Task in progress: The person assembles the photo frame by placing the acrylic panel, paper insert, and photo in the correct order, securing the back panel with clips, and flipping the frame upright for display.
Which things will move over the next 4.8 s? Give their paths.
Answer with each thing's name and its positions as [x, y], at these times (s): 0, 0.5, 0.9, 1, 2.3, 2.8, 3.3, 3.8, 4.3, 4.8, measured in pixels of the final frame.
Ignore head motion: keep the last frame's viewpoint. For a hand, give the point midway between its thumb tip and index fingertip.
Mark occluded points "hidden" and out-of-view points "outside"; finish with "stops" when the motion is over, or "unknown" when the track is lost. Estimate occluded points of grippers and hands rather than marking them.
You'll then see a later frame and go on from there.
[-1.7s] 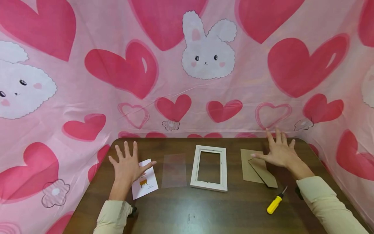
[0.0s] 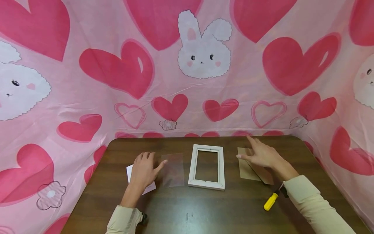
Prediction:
left hand: [159, 159] [166, 160] [176, 161] [179, 161] [194, 161] [195, 160] [195, 162] [195, 163] [195, 165] [194, 169]
right hand: [243, 146] [239, 153] [234, 159] [231, 164] [223, 165] [220, 166] [220, 167] [220, 166] [220, 166] [220, 172]

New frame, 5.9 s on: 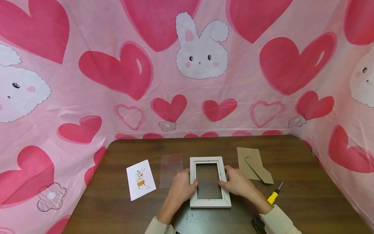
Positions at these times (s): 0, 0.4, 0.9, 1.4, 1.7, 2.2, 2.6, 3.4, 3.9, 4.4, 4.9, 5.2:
white picture frame: [208, 181] [208, 186] [210, 191] [211, 196] stops
left hand: [194, 180] [193, 186] [195, 192] [196, 196] [196, 197] [196, 196] [196, 195] [195, 194] [192, 191] [183, 181] [172, 176] [168, 172]
right hand: [222, 178] [221, 182] [223, 187] [224, 192] [224, 194] [224, 193] [224, 193] [224, 189] [220, 180] [208, 175] [196, 172] [191, 174]

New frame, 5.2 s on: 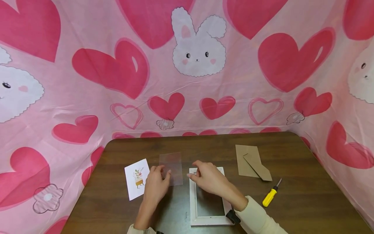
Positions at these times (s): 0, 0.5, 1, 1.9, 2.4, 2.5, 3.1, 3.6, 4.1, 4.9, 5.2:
clear acrylic panel: [171, 169] [171, 169] [170, 169] [171, 168] [170, 169] [169, 169] [168, 169] [176, 167] [184, 167] [204, 167] [205, 168]
left hand: [167, 171] [162, 165] [160, 165] [162, 165] [162, 166] [162, 167] [163, 167] [166, 163] [174, 161] [192, 164] [194, 163]
right hand: [190, 173] [184, 170] [177, 164] [174, 162] [172, 162] [172, 163] [173, 168] [182, 165] [193, 166] [212, 164] [214, 163]

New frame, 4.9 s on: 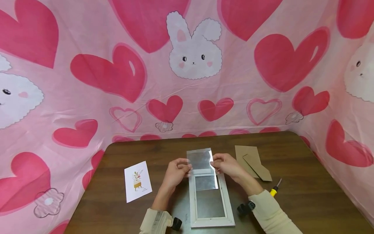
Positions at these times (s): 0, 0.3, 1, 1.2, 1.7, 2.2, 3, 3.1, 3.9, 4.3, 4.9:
clear acrylic panel: [203, 168] [204, 169] [205, 171] [205, 172] [207, 182] [207, 189] [209, 195] stops
left hand: [191, 166] [193, 165] [195, 169] [195, 170] [196, 177] [196, 174] [197, 177] stops
right hand: [211, 165] [213, 165] [214, 167] [214, 168] [214, 162] [215, 170] [214, 176] [215, 176] [215, 176] [216, 177] [217, 175]

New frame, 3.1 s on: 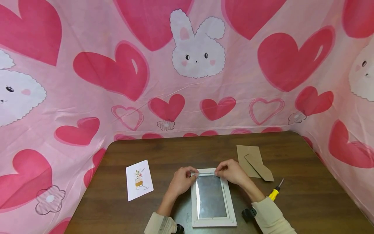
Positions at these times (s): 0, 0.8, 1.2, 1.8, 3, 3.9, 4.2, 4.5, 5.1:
left hand: [198, 177] [197, 177] [200, 179] [198, 178] [193, 184] [170, 172] [154, 169] [145, 172] [126, 176]
right hand: [216, 176] [216, 176] [217, 177] [219, 174] [220, 180] [191, 171] [179, 171] [169, 173] [154, 184]

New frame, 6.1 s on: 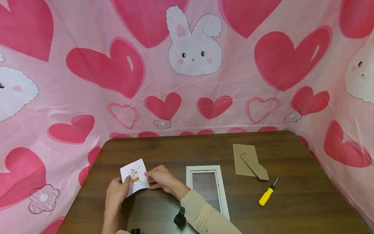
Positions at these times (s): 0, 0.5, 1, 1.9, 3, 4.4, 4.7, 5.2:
white illustrated photo card: [134, 177] [135, 175] [142, 171] [165, 166] [182, 176] [205, 181] [206, 186] [206, 192]
left hand: [123, 180] [122, 178] [131, 172] [167, 175] [170, 166] [191, 173] [192, 176] [192, 184]
right hand: [142, 179] [145, 178] [148, 172] [164, 165] [188, 168] [211, 168] [212, 172] [213, 179]

